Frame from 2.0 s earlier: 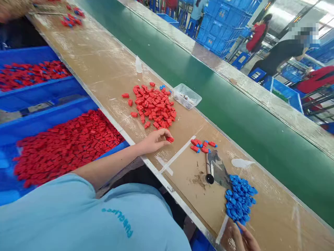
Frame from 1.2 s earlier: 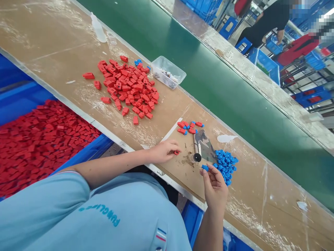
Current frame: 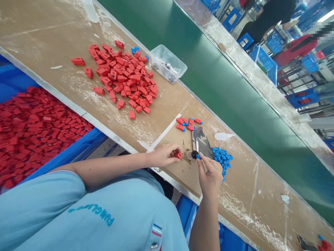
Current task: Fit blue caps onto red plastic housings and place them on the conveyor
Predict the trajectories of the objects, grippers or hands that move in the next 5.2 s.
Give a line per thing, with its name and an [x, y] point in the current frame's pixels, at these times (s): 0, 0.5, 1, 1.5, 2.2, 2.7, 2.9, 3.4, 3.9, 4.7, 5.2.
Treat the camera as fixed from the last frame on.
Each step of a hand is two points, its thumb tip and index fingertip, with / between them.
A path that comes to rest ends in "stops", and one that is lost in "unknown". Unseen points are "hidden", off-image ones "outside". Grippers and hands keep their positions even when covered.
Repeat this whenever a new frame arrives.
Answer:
red plastic housing: [178, 155] [179, 156] [180, 155] [180, 156] [178, 163] [179, 171] [178, 185] [183, 151] [181, 136] stops
blue cap: [198, 156] [202, 158] [201, 158] [190, 162] [182, 164] [182, 174] [183, 167] [187, 153] [186, 136] stops
red plastic housing: [132, 114] [132, 114] [132, 114] [132, 114] [132, 114] [132, 114] [132, 114] [132, 114] [132, 114] [156, 134] [179, 152]
blue cap: hidden hidden hidden hidden hidden hidden hidden hidden hidden [208, 172] [201, 159]
left hand: [179, 161]/[180, 157] [179, 158]/[185, 157] [179, 159]/[184, 156] [179, 160]/[182, 158] [178, 164]/[178, 164] [179, 175]/[177, 176] [179, 191]/[177, 192] [182, 153]/[179, 155] [162, 131]/[165, 129] [156, 139]/[156, 133] [179, 156]/[185, 151]
right hand: [199, 159]/[198, 154] [202, 160]/[203, 157] [201, 161]/[201, 156] [191, 165]/[191, 160] [182, 167]/[181, 164] [184, 171]/[182, 165] [184, 183]/[181, 159] [211, 177]/[208, 171] [210, 179]/[209, 178] [205, 173]/[208, 169] [203, 162]/[202, 157]

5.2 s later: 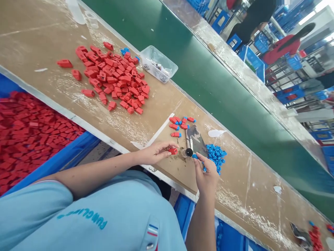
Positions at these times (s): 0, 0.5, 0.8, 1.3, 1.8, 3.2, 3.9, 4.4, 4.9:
red plastic housing: [173, 151] [171, 149] [168, 149] [173, 152] [174, 154] [173, 158] [173, 160] [174, 165] [174, 185]
blue cap: [195, 156] [193, 154] [193, 154] [195, 154] [191, 156] [177, 159] [178, 161] [178, 167] hidden
left hand: [173, 154]/[179, 149] [172, 155]/[174, 149] [173, 157]/[171, 149] [174, 158]/[176, 153] [174, 159]/[176, 154] [173, 160]/[177, 159] [173, 162]/[175, 163] [174, 166]/[176, 168] [174, 187]/[173, 187]
right hand: [197, 159]/[196, 155] [194, 156]/[192, 153] [195, 156]/[194, 153] [195, 157]/[197, 154] [192, 159]/[193, 156] [179, 162]/[177, 158] [179, 165]/[177, 161] [177, 170]/[177, 167] [181, 182]/[175, 162]

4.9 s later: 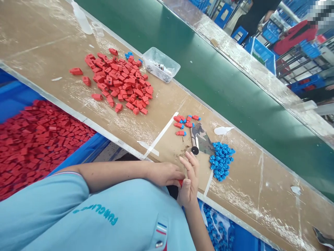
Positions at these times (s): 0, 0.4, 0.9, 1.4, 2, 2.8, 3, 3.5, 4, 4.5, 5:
red plastic housing: [181, 183] [180, 181] [178, 127] [181, 131] stops
red plastic housing: [144, 111] [144, 111] [144, 111] [149, 113] [174, 141] [178, 152] [178, 152] [179, 152] [178, 154] [177, 155] [178, 158]
blue cap: hidden hidden hidden [217, 175] [203, 158] [199, 154] [198, 152] [201, 154] [183, 155] [182, 157] [182, 160]
left hand: [180, 185]/[180, 185] [183, 186]/[180, 188] [173, 134]/[175, 130] [148, 114]/[150, 115] [172, 144]/[177, 141] [178, 155]/[182, 154] [177, 154]/[182, 154] [177, 155]/[180, 153] [177, 156]/[180, 154] [177, 157]/[180, 157] [178, 161]/[180, 161]
right hand: [187, 180]/[181, 160] [188, 180]/[179, 160] [214, 174]/[218, 178] [214, 175]/[217, 173] [204, 161]/[204, 156] unknown

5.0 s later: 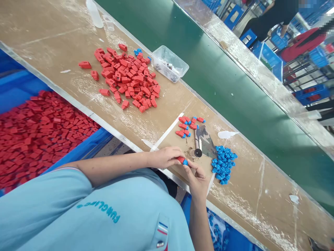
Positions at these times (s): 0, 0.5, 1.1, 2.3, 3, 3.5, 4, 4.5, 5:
red plastic housing: [181, 160] [180, 165] [179, 186] hidden hidden hidden hidden hidden hidden
bunch of capped red housings: [189, 123] [189, 123] [189, 123] [206, 118] [234, 100] [237, 104] stops
red plastic housing: hidden hidden hidden hidden hidden hidden [162, 109] [172, 133] [180, 146]
blue cap: hidden hidden hidden hidden hidden hidden [220, 179] [210, 167] [205, 159]
left hand: [182, 162]/[184, 162] [181, 168]/[178, 169] [180, 191]/[179, 193] [200, 126]/[206, 123] [214, 111]/[221, 104] [169, 129]/[172, 123] [161, 111]/[165, 113] [170, 133]/[177, 134] [180, 149]/[185, 150]
right hand: [185, 166]/[185, 162] [182, 171]/[183, 167] [186, 181]/[178, 159] [220, 187]/[221, 180] [226, 186]/[225, 185] [216, 178]/[218, 176] [216, 180]/[221, 176] [208, 170]/[211, 164] [205, 163]/[205, 157]

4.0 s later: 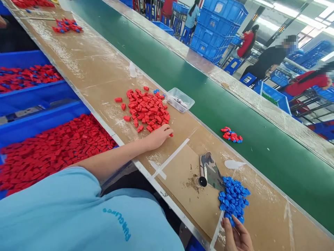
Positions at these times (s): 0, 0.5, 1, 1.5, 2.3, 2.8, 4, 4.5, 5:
red plastic housing: [171, 134] [178, 157] [185, 170] [190, 177] [191, 178] [189, 181] [200, 209] [199, 147] [199, 145]
blue cap: [230, 220] [216, 200] [210, 188] [207, 183] [204, 184] [193, 184] hidden [204, 147] [203, 144]
left hand: [169, 136]/[172, 138] [175, 157]/[182, 158] [184, 174]/[189, 175] [189, 183]/[193, 182] [189, 183]/[192, 182] [188, 186]/[192, 185] [189, 206]/[188, 211] [193, 149]/[198, 147] [166, 119]/[169, 121]
right hand: [224, 219]/[232, 216] [213, 203]/[217, 197] [210, 193]/[210, 187] [208, 188]/[207, 183] [204, 190]/[205, 185] [194, 189]/[194, 185] [204, 211]/[193, 185] [224, 214]/[226, 218] unknown

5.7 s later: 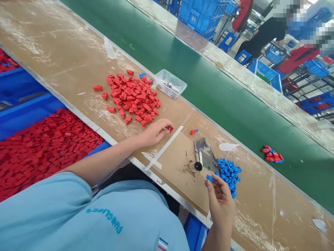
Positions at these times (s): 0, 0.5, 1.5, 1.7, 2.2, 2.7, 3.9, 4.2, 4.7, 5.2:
red plastic housing: [170, 128] [180, 163] [183, 166] [184, 167] [183, 169] [182, 172] [188, 150] [190, 145] [188, 135] [188, 135]
blue cap: [210, 178] [202, 168] [203, 169] [203, 169] [190, 173] [187, 175] [192, 152] [194, 147] [193, 137] [193, 137]
red plastic housing: hidden hidden hidden hidden hidden hidden hidden hidden [158, 104] [166, 113]
left hand: [168, 129]/[172, 130] [184, 170]/[185, 163] [183, 171]/[185, 168] [183, 171]/[186, 169] [183, 172]/[186, 170] [182, 175]/[184, 175] [187, 202]/[186, 207] [191, 147]/[189, 151] [158, 113]/[161, 115] [163, 116]/[166, 117]
right hand: [208, 181]/[211, 176] [204, 171]/[201, 165] [205, 172]/[204, 167] [205, 173]/[202, 167] [193, 177]/[193, 172] [188, 179]/[187, 174] [192, 195]/[184, 172] [226, 195]/[231, 194] [222, 191]/[225, 192] [227, 195]/[228, 196]

